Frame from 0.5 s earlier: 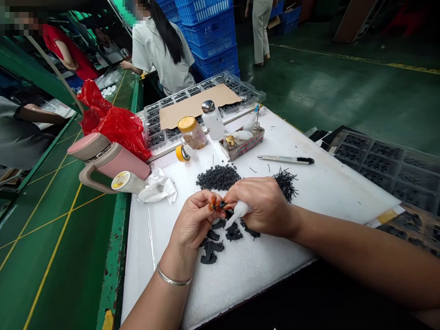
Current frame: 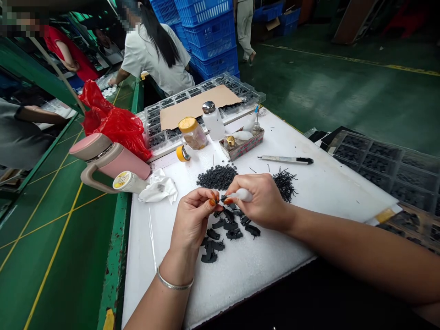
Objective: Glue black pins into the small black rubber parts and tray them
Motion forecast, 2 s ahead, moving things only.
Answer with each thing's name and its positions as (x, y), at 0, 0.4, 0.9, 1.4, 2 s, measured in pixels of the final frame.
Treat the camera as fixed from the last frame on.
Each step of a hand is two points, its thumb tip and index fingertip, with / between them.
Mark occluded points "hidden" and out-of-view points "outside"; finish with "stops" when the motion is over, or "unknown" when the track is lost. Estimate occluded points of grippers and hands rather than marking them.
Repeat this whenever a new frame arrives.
small white glue bottle: (243, 195) (243, 176) (246, 173) (240, 178) (238, 182)
black rubber part: (223, 199) (224, 193) (225, 189) (215, 192) (214, 193)
left hand: (220, 199)/(214, 199) (210, 194)/(209, 185) (224, 202)/(218, 183) (222, 200)/(212, 182) (220, 198)/(214, 185)
right hand: (231, 195)/(232, 198) (221, 188)/(227, 190) (226, 181)/(229, 186) (219, 191)/(223, 192) (215, 193)/(222, 194)

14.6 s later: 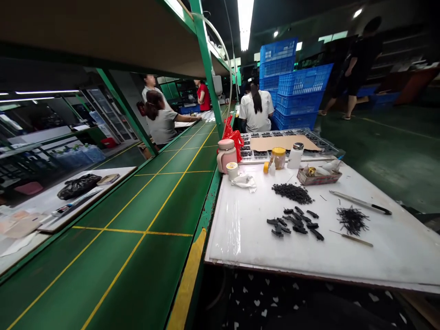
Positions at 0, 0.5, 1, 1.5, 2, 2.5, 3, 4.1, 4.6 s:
small white glue bottle: hidden hidden (377, 131) (334, 172) (330, 175) (306, 190) (304, 190) (317, 179) (317, 182)
black rubber part: (272, 222) (272, 222) (272, 222) (272, 222) (272, 213) (284, 195) (289, 192) (283, 191) (283, 194)

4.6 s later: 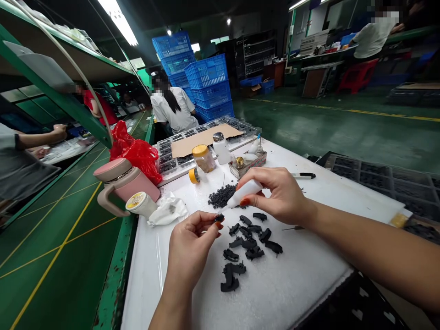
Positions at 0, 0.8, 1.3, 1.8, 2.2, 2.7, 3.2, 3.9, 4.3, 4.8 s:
small white glue bottle: (246, 192) (246, 192) (246, 194) (245, 195) (246, 195) (246, 195) (247, 176) (240, 205) (241, 202) (254, 177)
black rubber part: (219, 218) (219, 218) (219, 218) (219, 219) (219, 219) (219, 218) (219, 218) (222, 215) (226, 214) (238, 186)
left hand: (222, 223)/(219, 220) (221, 223)/(219, 219) (221, 224)/(219, 219) (222, 224)/(219, 219) (222, 224)/(220, 219) (223, 224)/(219, 220) (220, 221)/(217, 218) (223, 221)/(216, 216) (227, 222)/(219, 213) (213, 209)/(213, 206)
right hand: (239, 202)/(240, 196) (240, 202)/(242, 196) (239, 203)/(241, 198) (239, 203)/(241, 200) (239, 205)/(242, 201) (239, 206)/(243, 202) (242, 187)/(245, 173) (224, 222)/(228, 221) (224, 219)/(234, 218) (235, 186)/(243, 193)

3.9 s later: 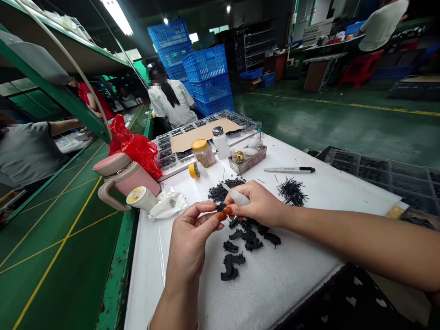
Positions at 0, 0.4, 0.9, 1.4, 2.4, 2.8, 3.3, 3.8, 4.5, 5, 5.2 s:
small white glue bottle: (239, 198) (241, 195) (253, 171) (249, 178) (246, 192) (245, 202) (244, 204) (243, 204) (241, 204) (241, 197) (242, 196)
black rubber part: (221, 208) (225, 207) (238, 180) (234, 192) (231, 210) (232, 216) (232, 216) (232, 217) (230, 213) (227, 205) (227, 204)
left hand: (223, 214)/(215, 209) (226, 214)/(219, 207) (212, 203)/(213, 200) (222, 203)/(226, 207) (221, 207)/(217, 204) (221, 206)/(221, 206) (223, 207)/(223, 207) (225, 208)/(224, 209) (224, 207)/(224, 208) (225, 208)/(216, 198) (228, 211)/(218, 202)
right hand: (223, 215)/(228, 214) (223, 212)/(233, 211) (235, 180)/(243, 186) (236, 185)/(242, 192) (231, 211)/(241, 210) (235, 213)/(251, 215) (236, 214)/(252, 214) (236, 213)/(251, 215) (234, 212)/(247, 214) (230, 205)/(244, 209) (232, 204)/(244, 209)

